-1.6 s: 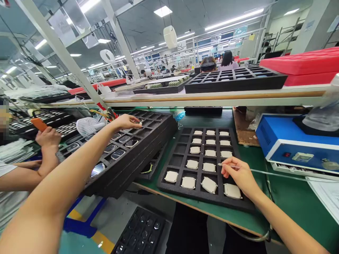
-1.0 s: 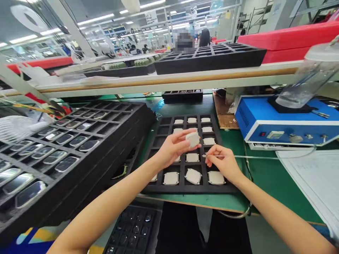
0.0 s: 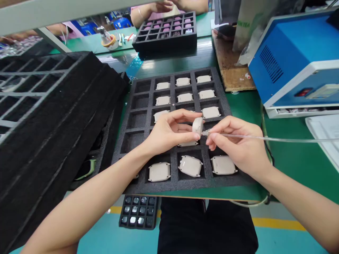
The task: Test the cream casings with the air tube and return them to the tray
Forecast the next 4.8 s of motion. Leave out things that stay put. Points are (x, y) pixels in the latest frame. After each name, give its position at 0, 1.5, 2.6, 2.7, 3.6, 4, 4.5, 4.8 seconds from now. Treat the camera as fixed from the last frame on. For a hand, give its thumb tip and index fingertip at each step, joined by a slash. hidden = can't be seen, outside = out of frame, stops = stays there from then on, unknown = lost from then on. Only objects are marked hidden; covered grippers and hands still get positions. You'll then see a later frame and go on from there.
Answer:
clear air tube with nozzle: (265, 138) (276, 138) (286, 137) stops

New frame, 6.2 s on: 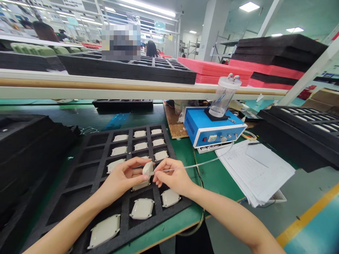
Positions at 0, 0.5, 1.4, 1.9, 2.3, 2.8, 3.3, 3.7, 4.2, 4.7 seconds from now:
cream watch casing: (148, 169) (148, 170) (148, 169) (147, 169) (146, 167) (75, 192) (66, 212) (75, 210) (72, 211) (72, 211)
cream watch casing: hidden hidden hidden hidden hidden hidden hidden hidden outside (44, 207)
clear air tube with nozzle: (196, 165) (196, 165) (196, 165) (196, 165) (197, 165) (191, 169) (192, 169) (189, 169) stops
left hand: (150, 176)/(151, 163) (151, 176)/(151, 162) (150, 176)/(151, 163) (150, 176)/(151, 163) (147, 172)/(150, 160) (79, 195)/(88, 184) (67, 204)/(73, 203) (58, 228)/(69, 223) outside (27, 217)/(60, 175)
right hand: (153, 175)/(156, 173) (154, 175)/(156, 173) (154, 176)/(156, 174) (153, 176)/(156, 173) (156, 172)/(159, 171) (156, 174)/(160, 176) (156, 176)/(160, 176) (156, 177)/(160, 176) (155, 179)/(159, 177) (155, 179)/(159, 179)

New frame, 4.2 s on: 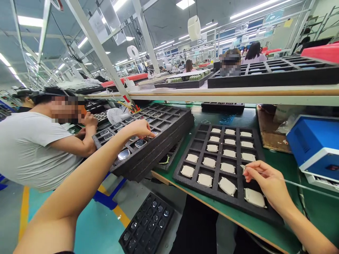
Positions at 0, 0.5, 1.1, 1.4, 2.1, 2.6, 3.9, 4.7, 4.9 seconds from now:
cream watch casing: (153, 134) (201, 145) (234, 160) stops
clear air tube with nozzle: (290, 182) (293, 183) (292, 179) (286, 176) (284, 175) (298, 181) (301, 182) stops
left hand: (157, 132)/(154, 131) (203, 145)/(204, 136) (237, 160)/(239, 155) stops

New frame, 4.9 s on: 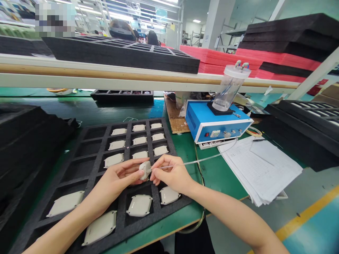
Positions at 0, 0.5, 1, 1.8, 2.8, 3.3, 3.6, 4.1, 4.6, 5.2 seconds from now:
cream watch casing: (145, 170) (145, 171) (145, 170) (145, 170) (144, 170) (101, 168) (54, 172) (83, 172) stops
left hand: (146, 169)/(150, 158) (147, 169)/(150, 160) (148, 170)/(150, 161) (147, 169)/(150, 160) (145, 169)/(148, 160) (97, 173)/(111, 163) (66, 176)/(60, 169) (80, 173)/(85, 169) unknown

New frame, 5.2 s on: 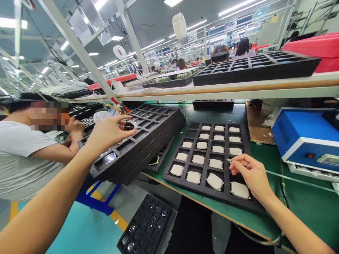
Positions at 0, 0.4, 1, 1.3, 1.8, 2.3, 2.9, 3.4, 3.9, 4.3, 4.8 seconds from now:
cream watch casing: (130, 126) (218, 137) (229, 158) stops
clear air tube with nozzle: (273, 173) (282, 174) (277, 172) (272, 170) (271, 170) stops
left hand: (140, 132)/(135, 122) (219, 138)/(222, 133) (229, 158)/(236, 152) stops

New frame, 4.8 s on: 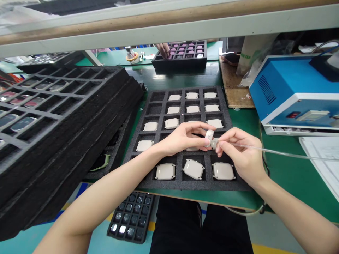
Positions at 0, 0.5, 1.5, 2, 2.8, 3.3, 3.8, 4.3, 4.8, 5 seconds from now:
clear air tube with nozzle: (268, 151) (268, 151) (288, 153) (285, 152) (273, 152) (270, 154) (272, 153) (278, 153) (276, 157) (273, 160)
left hand: (211, 143)/(217, 130) (211, 144)/(217, 130) (210, 141)/(215, 130) (210, 141)/(215, 131) (211, 145)/(217, 132) (211, 144)/(216, 132) (211, 145)/(216, 132) (211, 142)/(215, 131) (209, 148)/(215, 129) (208, 150)/(214, 128)

